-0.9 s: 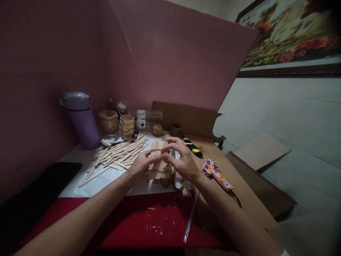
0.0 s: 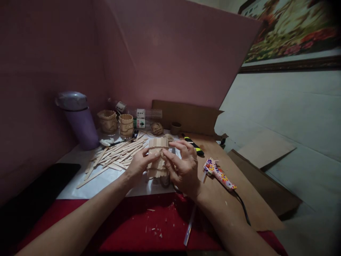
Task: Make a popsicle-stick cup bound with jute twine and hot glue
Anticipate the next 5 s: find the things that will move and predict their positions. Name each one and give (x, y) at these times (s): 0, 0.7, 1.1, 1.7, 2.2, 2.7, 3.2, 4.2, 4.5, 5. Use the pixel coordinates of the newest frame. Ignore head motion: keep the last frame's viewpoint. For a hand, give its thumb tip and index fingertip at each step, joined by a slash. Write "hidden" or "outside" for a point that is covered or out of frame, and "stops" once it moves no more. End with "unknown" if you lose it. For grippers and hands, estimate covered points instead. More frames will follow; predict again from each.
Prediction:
left hand: (163, 152)/(161, 148) (165, 156)/(163, 151) (161, 151)/(160, 146) (159, 150)/(157, 146) (158, 150)/(157, 145) (162, 154)/(158, 147) (167, 159)/(161, 149) (165, 157)/(160, 148) (163, 155)/(157, 146) (166, 156)/(156, 146)
right hand: (167, 158)/(162, 151) (167, 156)/(162, 156) (174, 152)/(170, 154) (169, 157)/(169, 162) (172, 158)/(172, 163) (172, 154)/(170, 155) (171, 154)/(173, 162) (171, 159)/(172, 164) (169, 158)/(167, 160) (168, 154)/(167, 159)

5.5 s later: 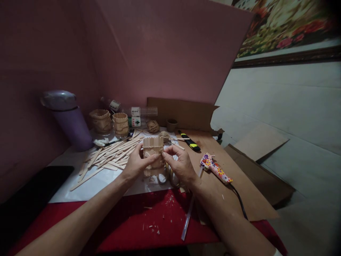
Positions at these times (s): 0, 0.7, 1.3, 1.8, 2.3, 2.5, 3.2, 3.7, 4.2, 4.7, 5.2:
popsicle-stick cup with twine decoration: (153, 156) (155, 156) (154, 157) (154, 157) (149, 150) (150, 150) (151, 152) (151, 151) (151, 151) (153, 154) (154, 156)
left hand: (161, 154)/(153, 144) (160, 152)/(157, 145) (160, 153)/(158, 147) (160, 153)/(161, 150) (151, 146)/(154, 145) (152, 146)/(154, 146) (150, 148)/(154, 147) (150, 149)/(155, 147) (150, 149)/(155, 148) (153, 150)/(156, 148) (158, 152)/(157, 149)
right hand: (163, 152)/(163, 157) (164, 158)/(157, 152) (163, 158)/(156, 153) (167, 157)/(155, 154) (160, 155)/(162, 154) (161, 155)/(163, 153) (166, 155)/(165, 162) (166, 160)/(161, 162) stops

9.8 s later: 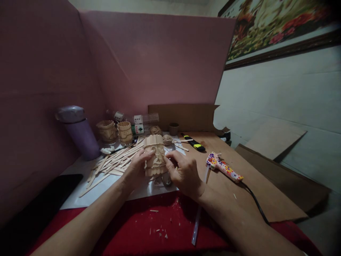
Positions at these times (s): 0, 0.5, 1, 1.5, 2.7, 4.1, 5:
popsicle-stick cup with twine decoration: (155, 155) (154, 155) (155, 155) (155, 155) (156, 153) (149, 151) hidden
left hand: (157, 151)/(158, 150) (158, 151)/(158, 150) (157, 151)/(158, 150) (156, 151)/(158, 149) (155, 148)/(159, 148) (147, 145)/(152, 145) unknown
right hand: (167, 159)/(165, 161) (166, 159)/(164, 159) (166, 158)/(164, 159) (166, 158)/(164, 160) (168, 156)/(166, 159) (173, 151)/(170, 154) (167, 156)/(165, 158)

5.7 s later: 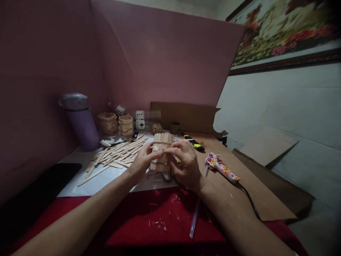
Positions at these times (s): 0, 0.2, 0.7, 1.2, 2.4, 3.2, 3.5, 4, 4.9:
popsicle-stick cup with twine decoration: (162, 152) (163, 150) (161, 148) (148, 142) (152, 146) (160, 151) stops
floral-patterned hot glue gun: (221, 168) (221, 168) (221, 168) (221, 168) (227, 158) (197, 149) (193, 151) (189, 152) (189, 153)
left hand: (165, 151)/(164, 144) (165, 153)/(164, 141) (164, 150)/(162, 142) (151, 141)/(150, 138) (153, 143)/(155, 142) (161, 146)/(163, 146) stops
right hand: (170, 154)/(164, 153) (171, 154)/(166, 152) (171, 152)/(165, 149) (176, 151)/(170, 151) (223, 154)/(218, 158) (194, 158)/(203, 178) (187, 160)/(190, 172) (181, 162)/(191, 177) (183, 164)/(193, 183)

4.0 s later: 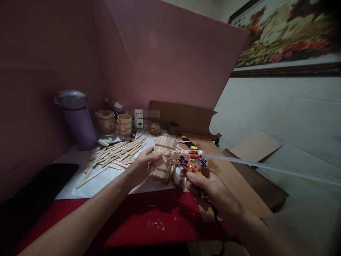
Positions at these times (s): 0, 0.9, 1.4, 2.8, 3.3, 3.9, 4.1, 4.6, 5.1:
popsicle-stick cup with twine decoration: (163, 157) (163, 157) (163, 157) (163, 157) (160, 153) (153, 148) (150, 145) (145, 142) (157, 151)
floral-patterned hot glue gun: (191, 161) (191, 162) (193, 162) (199, 158) (219, 157) (219, 167) (219, 172) stops
left hand: (166, 154)/(165, 150) (165, 154)/(165, 150) (165, 154)/(165, 150) (164, 153)/(164, 151) (160, 149)/(159, 149) unknown
right hand: (184, 171)/(190, 184) (185, 172)/(192, 189) (185, 172)/(191, 186) (191, 168)/(197, 183) (212, 163)/(213, 165) (202, 161)/(199, 163) (178, 159)/(174, 162) (162, 156)/(160, 159) (169, 152)/(165, 155)

